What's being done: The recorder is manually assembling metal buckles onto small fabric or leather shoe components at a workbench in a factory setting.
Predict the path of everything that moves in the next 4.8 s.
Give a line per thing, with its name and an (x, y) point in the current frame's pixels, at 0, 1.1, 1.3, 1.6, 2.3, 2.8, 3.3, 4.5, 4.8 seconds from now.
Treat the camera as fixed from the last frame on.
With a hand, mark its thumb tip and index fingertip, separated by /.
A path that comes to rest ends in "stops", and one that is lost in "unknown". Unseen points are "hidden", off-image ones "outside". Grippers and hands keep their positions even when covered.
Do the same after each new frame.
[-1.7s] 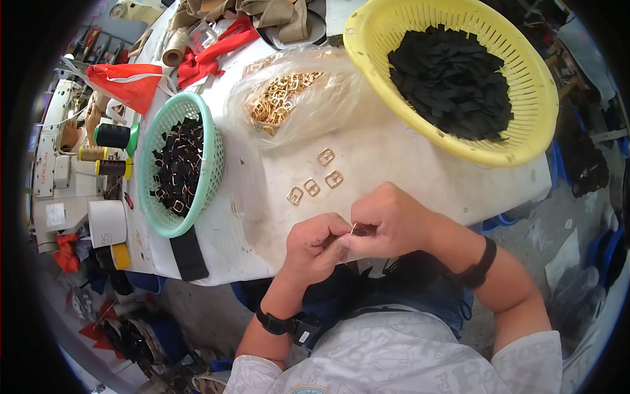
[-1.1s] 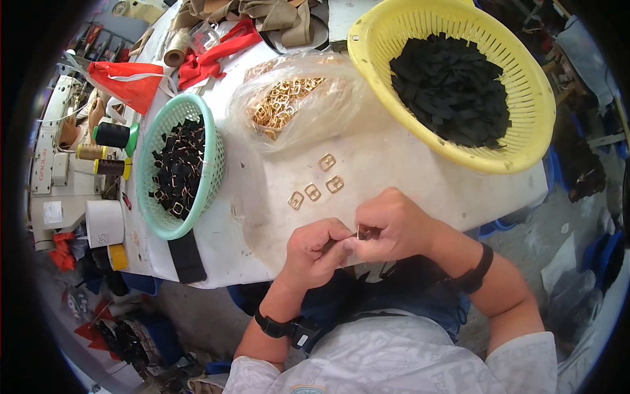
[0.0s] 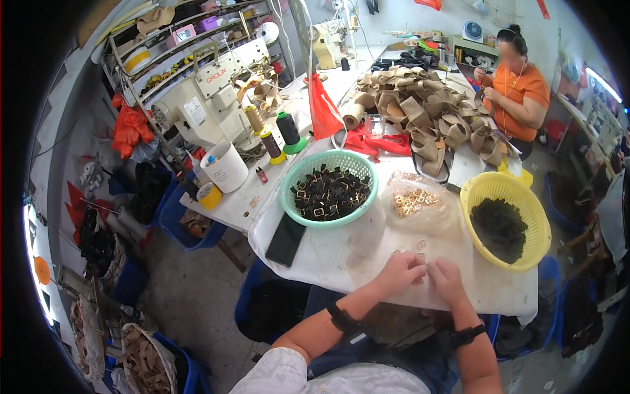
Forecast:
gold metal buckle: (395, 254) (395, 254) (395, 254) (395, 254) (397, 251) (396, 246) (399, 248) (398, 229) (410, 239)
short black strap: hidden hidden hidden hidden hidden hidden (501, 246) (418, 248) (420, 253)
left hand: (424, 268)/(424, 269) (389, 229)/(390, 222) (382, 228)/(385, 223) (383, 228)/(384, 224) (391, 255)/(400, 250) (394, 251)/(395, 245) (398, 247)/(398, 244) (396, 231)/(398, 230) (404, 239)/(407, 239)
right hand: (431, 264)/(432, 275) (435, 262)/(438, 251) (432, 267)/(436, 254) (431, 268)/(435, 255) (432, 261)/(433, 258) (458, 271)/(459, 265) (503, 253)/(502, 246) (424, 252)/(424, 249) (423, 256)/(421, 252)

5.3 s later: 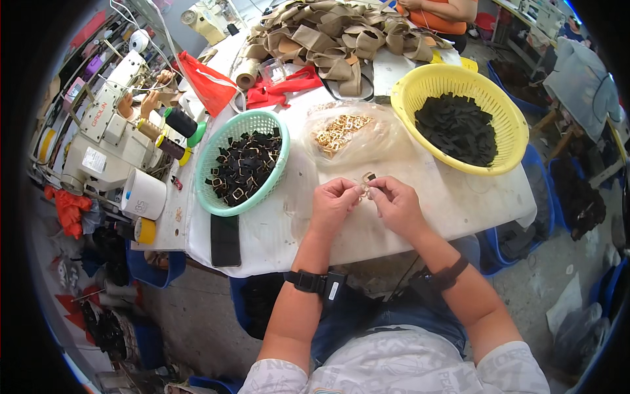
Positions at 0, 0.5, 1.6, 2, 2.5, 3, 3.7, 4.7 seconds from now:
gold metal buckle: (361, 190) (366, 191) (368, 186) (371, 196) (372, 203) (371, 201) (368, 193) (366, 191)
short black strap: (368, 187) (372, 186) (378, 182) (373, 193) (373, 202) (373, 202) (371, 195) (375, 192)
left hand: (359, 187)/(359, 191) (363, 186)/(366, 192) (363, 186)/(365, 186) (365, 197)/(366, 198) (367, 202)/(368, 203) (365, 198)/(365, 198) (363, 186)/(364, 187) (360, 187)/(361, 188)
right hand: (373, 193)/(369, 188) (375, 193)/(374, 196) (384, 185)/(382, 183) (379, 192)/(375, 192) (374, 200)/(375, 197) (376, 198)/(376, 194) (377, 189)/(368, 190) (371, 199)/(369, 184)

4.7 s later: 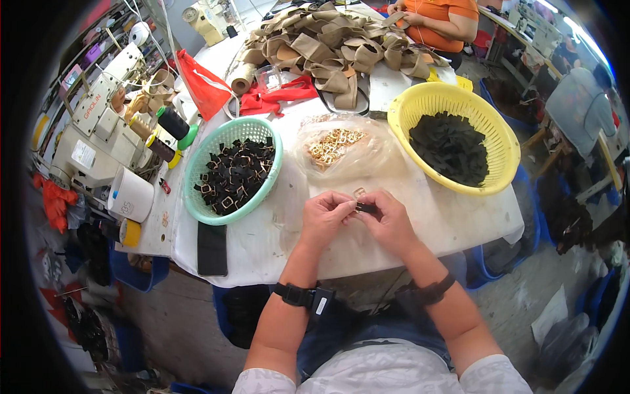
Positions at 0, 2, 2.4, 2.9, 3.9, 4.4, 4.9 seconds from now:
right hand: (362, 214)/(361, 199) (365, 210)/(364, 201) (365, 209)/(364, 203) (369, 200)/(366, 200) (370, 199)/(365, 199) (366, 206)/(364, 203) (371, 203)/(368, 201)

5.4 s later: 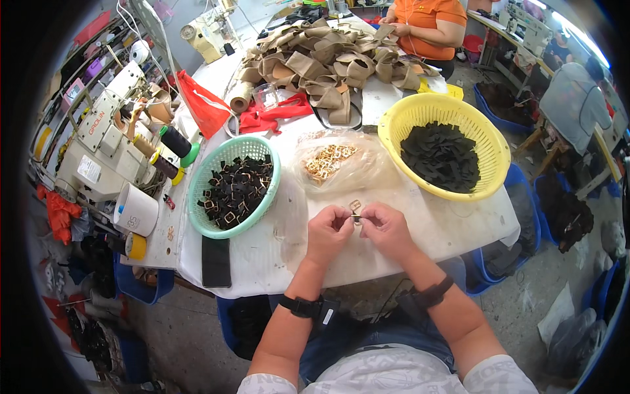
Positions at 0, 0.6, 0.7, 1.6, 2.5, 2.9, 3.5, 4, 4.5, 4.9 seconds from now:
short black strap: (357, 219) (353, 219) (353, 219) (355, 216) (359, 218) (360, 221) (361, 221) (361, 224) (368, 227) (369, 229)
left hand: (350, 217)/(349, 217) (349, 221)/(344, 221) (349, 220)/(344, 220) (351, 218)/(353, 217) (357, 224)/(357, 223) (358, 226)/(356, 228) (359, 226)/(357, 229) (357, 229)/(356, 226) (357, 235)/(360, 232) (358, 236)/(359, 233)
right hand: (364, 220)/(362, 218) (362, 222)/(360, 218) (362, 222)/(360, 218) (365, 215)/(363, 211) (366, 220)/(367, 217) (366, 223)/(365, 223) (364, 221)/(364, 220) (354, 230)/(357, 219) (355, 238)/(370, 231) (358, 238)/(374, 234)

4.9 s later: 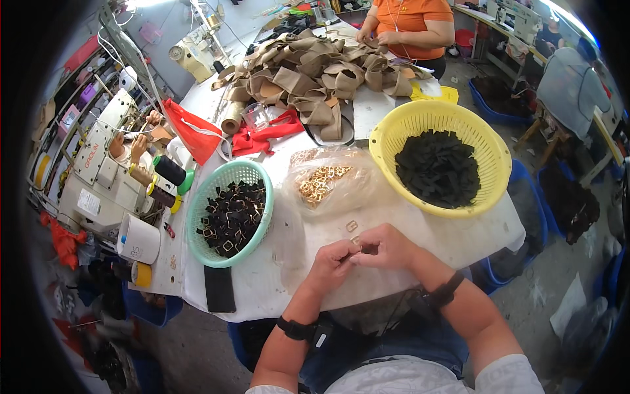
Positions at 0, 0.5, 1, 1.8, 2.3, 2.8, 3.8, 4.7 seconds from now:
gold metal buckle: (358, 246) (360, 253) (360, 254) (354, 244) (345, 237) (231, 212) hidden hidden
short black strap: (368, 249) (367, 254) (367, 254) (356, 244) (283, 227) (233, 213) hidden hidden
gold metal buckle: (351, 227) (351, 227) (351, 227) (351, 227) (351, 227) (351, 227) (353, 226) (339, 222)
short black strap: hidden hidden hidden hidden hidden hidden (456, 181) (358, 214)
left hand: (358, 257)/(358, 254) (355, 259)/(357, 256) (356, 258)/(358, 258) (355, 251)/(355, 252) (338, 235)/(338, 239) (225, 212)/(217, 220) (352, 228)/(349, 224) (337, 219)/(342, 214)
right hand: (356, 259)/(373, 254) (357, 263)/(371, 257) (360, 264)/(374, 257) (363, 250)/(368, 249) (368, 228)/(373, 238) (369, 214)/(370, 225) (459, 180)/(459, 177) (365, 210)/(362, 210)

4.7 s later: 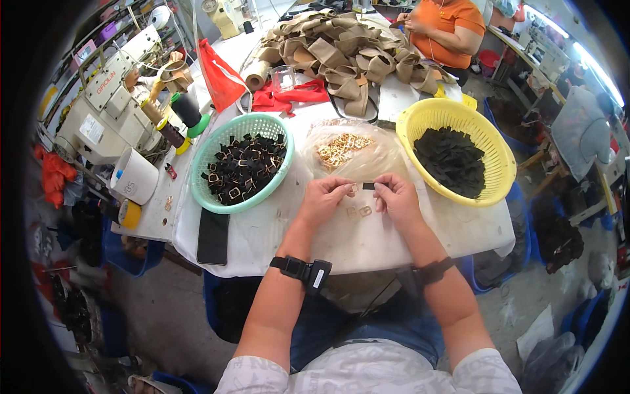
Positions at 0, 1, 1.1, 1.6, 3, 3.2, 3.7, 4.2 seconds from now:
right hand: (377, 184)/(374, 184) (363, 195)/(360, 193) (363, 196)/(358, 193) (366, 191)/(365, 194) (362, 202)/(364, 191) stops

